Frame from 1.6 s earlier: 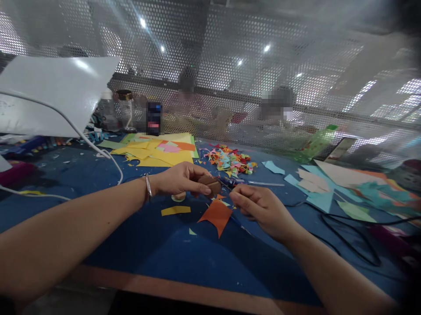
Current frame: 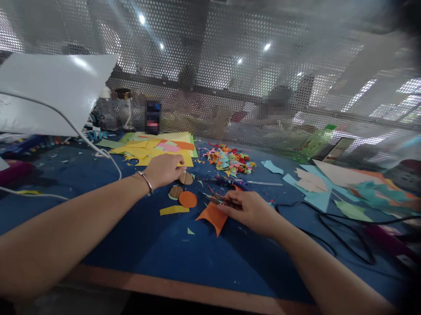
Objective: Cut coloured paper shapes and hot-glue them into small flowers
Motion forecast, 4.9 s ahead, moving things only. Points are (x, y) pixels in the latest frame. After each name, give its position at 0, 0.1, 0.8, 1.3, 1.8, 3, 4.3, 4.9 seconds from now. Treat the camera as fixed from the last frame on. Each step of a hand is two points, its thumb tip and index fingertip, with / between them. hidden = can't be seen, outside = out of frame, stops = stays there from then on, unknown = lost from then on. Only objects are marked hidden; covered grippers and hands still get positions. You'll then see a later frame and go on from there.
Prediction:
orange paper circle: (188, 199) (188, 199) (188, 199) (188, 199) (188, 199) (188, 199) (198, 192) (208, 186)
left hand: (187, 169)/(182, 172) (191, 171)/(186, 173) (216, 224)/(211, 218) (211, 221)/(209, 220) (210, 221)/(207, 221) (180, 195)/(181, 188) (199, 193)/(201, 189) (210, 188)/(207, 182)
right hand: (219, 206)/(232, 213) (220, 203)/(233, 211) (226, 204)/(233, 210) (224, 203)/(233, 210) (223, 204)/(232, 210) (226, 202)/(237, 209) (227, 203)/(238, 210) (230, 205)/(240, 209)

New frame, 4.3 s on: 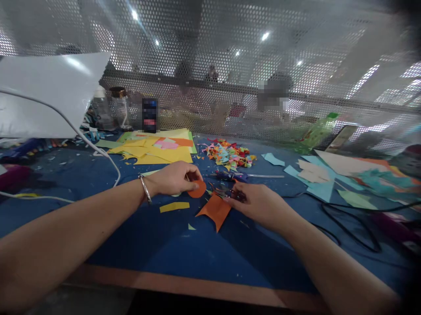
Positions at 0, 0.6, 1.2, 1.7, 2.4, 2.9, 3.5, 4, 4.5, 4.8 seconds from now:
orange paper circle: (197, 188) (206, 181) (212, 187) (216, 193) (218, 190) (214, 193) (213, 193) (218, 193) (214, 191) (215, 188)
left hand: (197, 188)/(200, 185) (208, 183)/(205, 177) (213, 188)/(215, 187) (225, 200)/(221, 196) (224, 189)/(219, 193) (217, 200)/(214, 204) (210, 200)/(206, 201) (217, 199)/(209, 200) (215, 197)/(205, 196) (216, 195)/(207, 194)
right hand: (226, 198)/(238, 204) (230, 199)/(240, 203) (223, 193)/(221, 199) (225, 194)/(226, 200) (223, 190)/(224, 196) (223, 193)/(225, 202) (220, 196)/(223, 203) (224, 198)/(225, 205) (231, 197)/(229, 200) (227, 194)/(225, 197)

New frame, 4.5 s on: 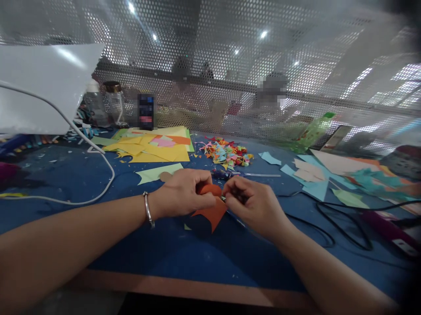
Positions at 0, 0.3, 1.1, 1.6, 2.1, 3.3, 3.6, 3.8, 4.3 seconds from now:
left hand: (212, 197)/(202, 196) (213, 195)/(204, 194) (205, 190)/(207, 187) (216, 192)/(215, 187) (218, 184)/(211, 182) (223, 192)/(220, 190) (222, 192)/(220, 191) (221, 194)/(219, 192) (219, 201)/(216, 200)
right hand: (229, 196)/(227, 200) (224, 194)/(222, 197) (226, 200)/(227, 204) (224, 191)/(222, 192) (219, 197)/(214, 195) (222, 187)/(222, 188) (221, 188)/(221, 188) (221, 189)/(222, 191) (221, 191)/(222, 193)

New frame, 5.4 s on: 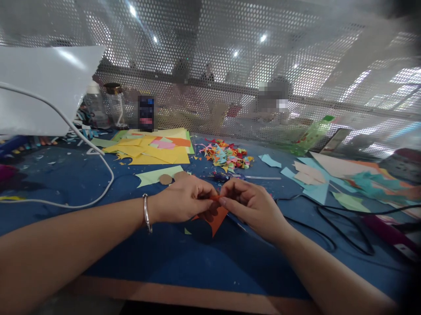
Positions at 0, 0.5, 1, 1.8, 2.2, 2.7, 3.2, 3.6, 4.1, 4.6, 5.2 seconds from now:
orange paper circle: (215, 200) (214, 207) (207, 203) (207, 209) stops
light green paper circle: hidden hidden (171, 194) (180, 188) (190, 178) (204, 194) (211, 193) (206, 196) (215, 188) stops
left hand: (221, 208)/(218, 212) (214, 211)/(219, 220) (176, 187)/(176, 187) (176, 190)/(176, 190) (200, 189)/(198, 183) (215, 186)/(206, 182) (216, 197)/(218, 187) (214, 190)/(210, 187) (224, 196)/(214, 186) (222, 195)/(215, 189) (222, 191)/(212, 186)
right hand: (218, 198)/(222, 202) (216, 203)/(221, 209) (209, 200)/(213, 207) (210, 206)/(214, 213) (214, 208)/(218, 215) (216, 204)/(209, 199) (219, 201)/(215, 203) (218, 202)/(211, 201) (222, 195)/(220, 199) (221, 194)/(220, 196) (218, 192)/(219, 192)

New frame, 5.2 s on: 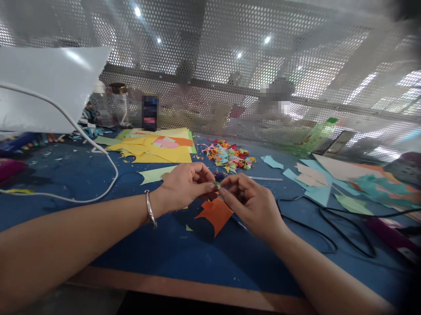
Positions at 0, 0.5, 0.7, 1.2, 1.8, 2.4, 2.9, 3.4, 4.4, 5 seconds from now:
light green paper circle: (218, 186) (219, 186) (218, 187) (216, 189) (210, 193) (214, 194) (215, 198) (215, 192) (218, 188) (220, 188)
left hand: (224, 188)/(214, 184) (223, 187)/(212, 183) (223, 189)/(214, 183) (224, 197)/(215, 195) (210, 200)/(207, 199) (204, 199)/(201, 198) (209, 200)/(218, 190) (212, 197)/(212, 195) (220, 189)/(222, 188) (223, 195)/(222, 191)
right hand: (220, 190)/(221, 190) (220, 190)/(220, 192) (219, 192)/(219, 194) (219, 192)/(220, 196) (221, 200)/(220, 204) (222, 198)/(224, 203) (219, 206)/(224, 209) (224, 195)/(222, 196) (223, 192)/(222, 194) (223, 191)/(223, 192)

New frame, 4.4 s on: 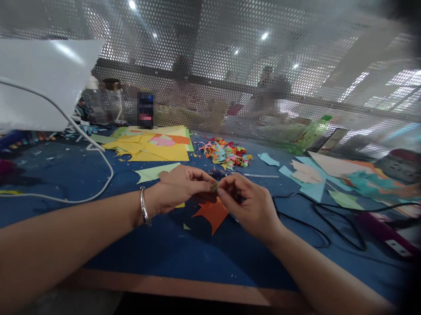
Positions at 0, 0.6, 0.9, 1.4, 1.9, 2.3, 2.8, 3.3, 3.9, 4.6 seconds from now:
orange paper circle: (206, 206) (206, 206) (206, 206) (208, 201) (209, 196) (210, 193) (216, 187) (217, 186) (214, 190) (214, 180)
left hand: (217, 187)/(219, 187) (219, 193)/(218, 190) (217, 192)/(217, 191) (218, 197)/(216, 192) (214, 197)/(213, 202) (202, 206)/(206, 204) (213, 191)/(214, 188) (218, 185)/(215, 172) (216, 180)/(211, 175) (216, 177)/(203, 173)
right hand: (220, 190)/(219, 193) (220, 189)/(220, 190) (220, 189)/(219, 189) (219, 190)/(220, 192) (218, 192)/(221, 196) (221, 187)/(225, 192) (225, 185)/(228, 190) (223, 188)/(225, 189) (220, 190)/(220, 188) (220, 186)/(220, 189)

